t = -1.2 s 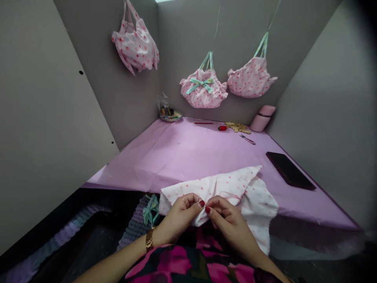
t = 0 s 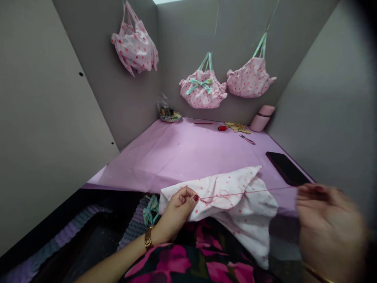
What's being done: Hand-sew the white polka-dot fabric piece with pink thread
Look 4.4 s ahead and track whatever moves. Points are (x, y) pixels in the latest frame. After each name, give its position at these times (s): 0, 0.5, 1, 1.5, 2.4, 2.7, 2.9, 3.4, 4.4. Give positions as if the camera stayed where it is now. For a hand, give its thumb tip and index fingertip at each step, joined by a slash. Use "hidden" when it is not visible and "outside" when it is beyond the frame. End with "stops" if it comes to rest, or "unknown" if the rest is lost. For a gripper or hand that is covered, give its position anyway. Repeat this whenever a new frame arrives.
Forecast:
white polka-dot fabric: (230, 201) (228, 197) (228, 201) (228, 201) (229, 194) stops
pink thread with needle: hidden (212, 198) (237, 193) (225, 197) (210, 204) (227, 200) (227, 199) (234, 200) (237, 199)
left hand: (199, 196)/(196, 200) (200, 197)/(197, 202) (201, 200)/(198, 204) (202, 199)/(200, 204) (200, 199)/(199, 204) (200, 199)/(200, 205) stops

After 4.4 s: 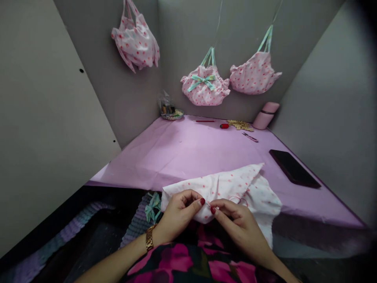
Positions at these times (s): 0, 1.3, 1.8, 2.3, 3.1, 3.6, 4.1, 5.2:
white polka-dot fabric: (232, 192) (234, 190) (232, 201) (231, 200) (231, 201) (233, 189) (232, 192) (232, 193)
pink thread with needle: (240, 197) (243, 194) (244, 196) (229, 204) (251, 187) (247, 186) (244, 187) (243, 188)
left hand: (204, 200)/(204, 205) (210, 205)/(206, 211) (206, 202)/(204, 209) (204, 198)/(203, 205) (204, 199)/(203, 205) (204, 199)/(204, 204) (202, 196)/(201, 205) (204, 198)/(202, 201)
right hand: (212, 208)/(204, 208) (211, 205)/(210, 209) (322, 176)/(323, 187) (249, 182)/(248, 179) (282, 176)/(281, 175) (213, 203)/(211, 206) (211, 205)/(211, 216) (216, 209)/(208, 211)

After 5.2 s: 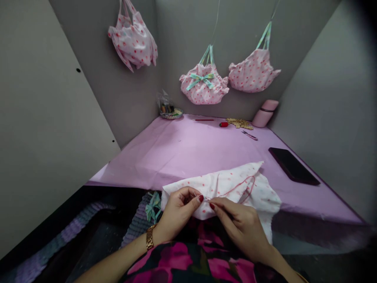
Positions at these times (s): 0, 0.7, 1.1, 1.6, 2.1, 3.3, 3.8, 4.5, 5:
white polka-dot fabric: (232, 191) (233, 191) (233, 191) (232, 191) (232, 191) (233, 191) (228, 199) (234, 184) (231, 201)
pink thread with needle: (243, 186) (243, 186) (243, 186) (243, 186) (243, 186) (243, 186) (225, 197) (241, 190) (237, 175)
left hand: (203, 197)/(202, 200) (206, 200)/(203, 201) (206, 198)/(203, 202) (205, 199)/(203, 203) (206, 199)/(204, 204) (209, 203)/(205, 208) (209, 205)/(208, 211) (206, 201)/(206, 206) (204, 200)/(202, 204)
right hand: (216, 207)/(208, 209) (215, 205)/(208, 209) (214, 204)/(207, 207) (210, 203)/(203, 205) (210, 205)/(203, 206) (207, 203)/(204, 205) (249, 178)/(249, 181) (218, 201)/(215, 199) (240, 165)/(238, 167)

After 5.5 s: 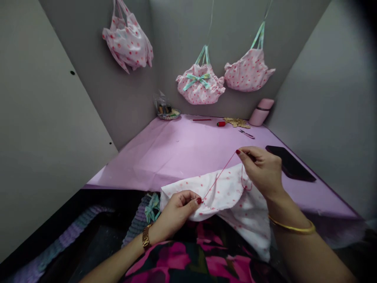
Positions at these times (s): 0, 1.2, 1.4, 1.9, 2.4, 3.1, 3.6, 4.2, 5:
white polka-dot fabric: (229, 200) (230, 187) (232, 184) (231, 187) (231, 186) (235, 183) (222, 203) (222, 200) (230, 197)
pink thread with needle: (232, 164) (216, 172) (216, 172) (216, 172) (216, 172) (214, 173) (212, 180) (216, 181) hidden
left hand: (203, 200)/(201, 205) (202, 198)/(203, 204) (201, 197)/(201, 203) (202, 198)/(202, 204) (202, 197)/(203, 203) (202, 196)/(202, 201) (203, 200)/(203, 204) (205, 203)/(204, 209) (189, 193)/(188, 197)
right hand: (240, 153)/(237, 154) (211, 198)/(210, 205) (213, 194)/(213, 199) (207, 200)/(208, 202) (210, 199)/(209, 203) (212, 192)/(209, 185) (213, 182)/(214, 190) (220, 175)/(220, 180) unknown

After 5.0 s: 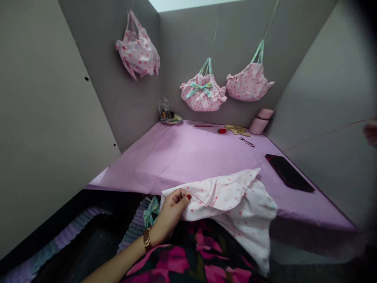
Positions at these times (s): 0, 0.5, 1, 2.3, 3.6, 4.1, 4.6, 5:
white polka-dot fabric: (231, 203) (231, 205) (228, 203) (218, 195) (231, 200) (221, 197) (230, 198) (239, 204)
left hand: (191, 198)/(189, 201) (188, 201)/(186, 204) (190, 197)/(186, 200) (173, 148)/(171, 151) (266, 173)/(266, 176) (220, 166)/(220, 170) (198, 163)/(199, 168) (189, 159)/(192, 164)

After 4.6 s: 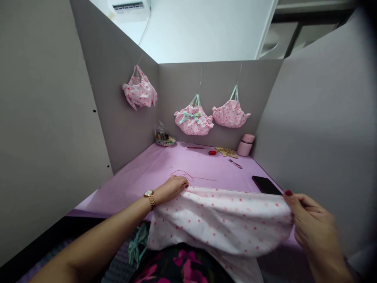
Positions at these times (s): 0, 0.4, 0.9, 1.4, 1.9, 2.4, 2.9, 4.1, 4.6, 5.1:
white polka-dot fabric: (217, 222) (225, 228) (224, 232) (221, 234) (215, 238) (208, 232) (235, 205) (212, 157) (206, 196) (200, 200)
left hand: (186, 185)/(188, 190) (178, 181)/(181, 186) (179, 184)/(180, 190) (185, 186)/(184, 192) (193, 190)/(189, 193) (188, 198)/(187, 194) (181, 225)/(174, 227) (138, 80)/(139, 92) (169, 146)/(167, 144) (132, 213)/(131, 214)
right hand: (282, 193)/(285, 202) (300, 201)/(305, 207) (292, 206)/(298, 216) unknown

